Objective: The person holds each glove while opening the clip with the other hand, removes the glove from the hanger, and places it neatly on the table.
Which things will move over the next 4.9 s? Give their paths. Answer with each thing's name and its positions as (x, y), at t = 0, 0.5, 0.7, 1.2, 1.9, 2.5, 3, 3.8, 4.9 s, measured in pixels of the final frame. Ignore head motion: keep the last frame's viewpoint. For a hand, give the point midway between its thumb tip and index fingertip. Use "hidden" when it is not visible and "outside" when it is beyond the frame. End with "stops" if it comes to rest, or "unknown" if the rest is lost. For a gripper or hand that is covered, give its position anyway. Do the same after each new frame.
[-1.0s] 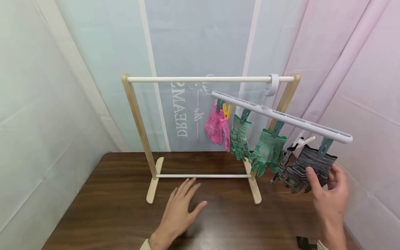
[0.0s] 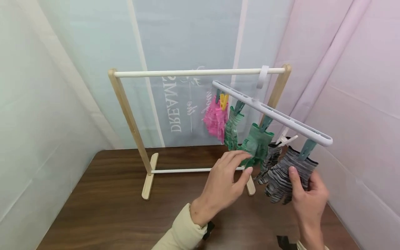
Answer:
gray striped glove: (291, 175) (286, 178) (286, 178) (285, 183) (285, 187) (281, 191) (280, 193) (276, 199) (283, 209)
left hand: (257, 164) (281, 148) (289, 142) (291, 137) (294, 144) (299, 150) (302, 151) (301, 152) (267, 149)
right hand: (299, 169) (295, 171) (294, 172) (295, 175) (292, 174) (287, 178) (287, 178) (283, 182) (293, 193)

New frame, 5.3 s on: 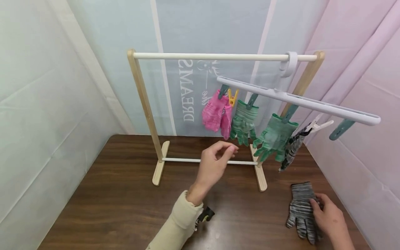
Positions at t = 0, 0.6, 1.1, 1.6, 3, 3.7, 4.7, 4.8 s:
gray striped glove: (303, 210) (313, 211) (308, 202) (308, 199) (305, 210) stops
gray striped glove: (293, 148) (293, 148) (293, 148) (293, 148) (293, 148) (289, 146) (273, 166) (273, 166)
left hand: (241, 148) (184, 145) (166, 146) (157, 137) (161, 139) (161, 139) (164, 140) (174, 142)
right hand: (322, 200) (335, 209) (311, 211) (314, 211) (299, 173) (298, 153) (282, 173) (282, 174)

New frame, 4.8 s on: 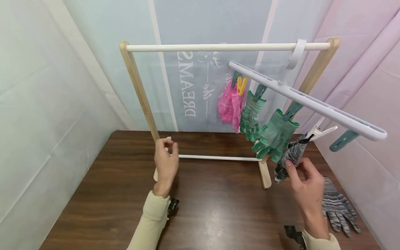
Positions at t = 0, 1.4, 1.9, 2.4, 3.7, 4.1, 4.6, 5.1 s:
gray striped glove: (291, 157) (293, 152) (293, 151) (298, 146) (283, 198) (284, 190) (281, 196) (278, 195)
left hand: (176, 144) (309, 144) (312, 138) (323, 135) (315, 139) (261, 141) (193, 135) (165, 130)
right hand: (295, 164) (294, 172) (292, 173) (290, 175) (294, 187) (302, 189) (303, 194) (291, 195)

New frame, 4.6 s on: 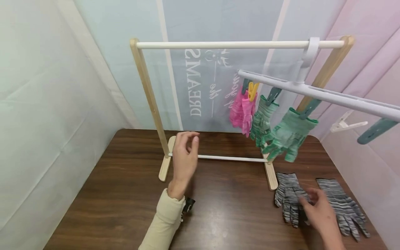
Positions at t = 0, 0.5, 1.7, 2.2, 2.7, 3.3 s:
left hand: (201, 136) (172, 130) (164, 133) stops
right hand: (311, 195) (299, 196) (298, 190) (306, 164) (302, 143) (293, 148)

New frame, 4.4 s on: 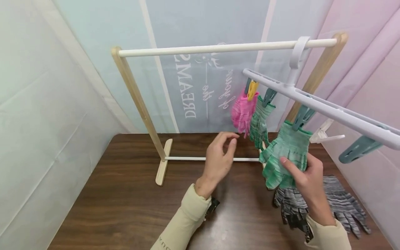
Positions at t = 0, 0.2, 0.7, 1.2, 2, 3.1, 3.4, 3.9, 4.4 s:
green knit glove: (286, 154) (287, 155) (286, 158) (287, 161) (282, 163) (260, 174) (252, 176) (246, 187) (242, 200)
left hand: (241, 138) (261, 131) (291, 120) (303, 123) (310, 115) (211, 137) (189, 141) (167, 141) (159, 143)
right hand: (289, 156) (290, 157) (287, 158) (288, 160) (285, 162) (264, 177) (259, 181) (249, 179) (246, 187)

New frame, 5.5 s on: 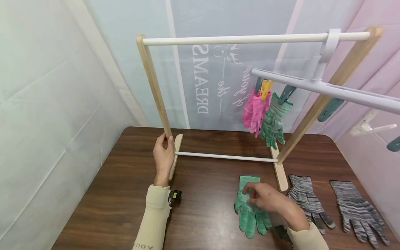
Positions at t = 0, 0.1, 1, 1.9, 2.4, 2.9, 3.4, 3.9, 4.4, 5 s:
green knit glove: (275, 120) (275, 120) (275, 120) (275, 120) (275, 120) (275, 120) (275, 120) (281, 128) (276, 131) (274, 138)
left hand: (171, 134) (172, 134) (172, 135) (211, 140) (242, 143) (268, 129) (266, 117) (273, 119) (269, 130) (264, 136)
right hand: (248, 201) (247, 202) (247, 202) (246, 202) (246, 201) (246, 201) (246, 200) (245, 197) (247, 201) (271, 171)

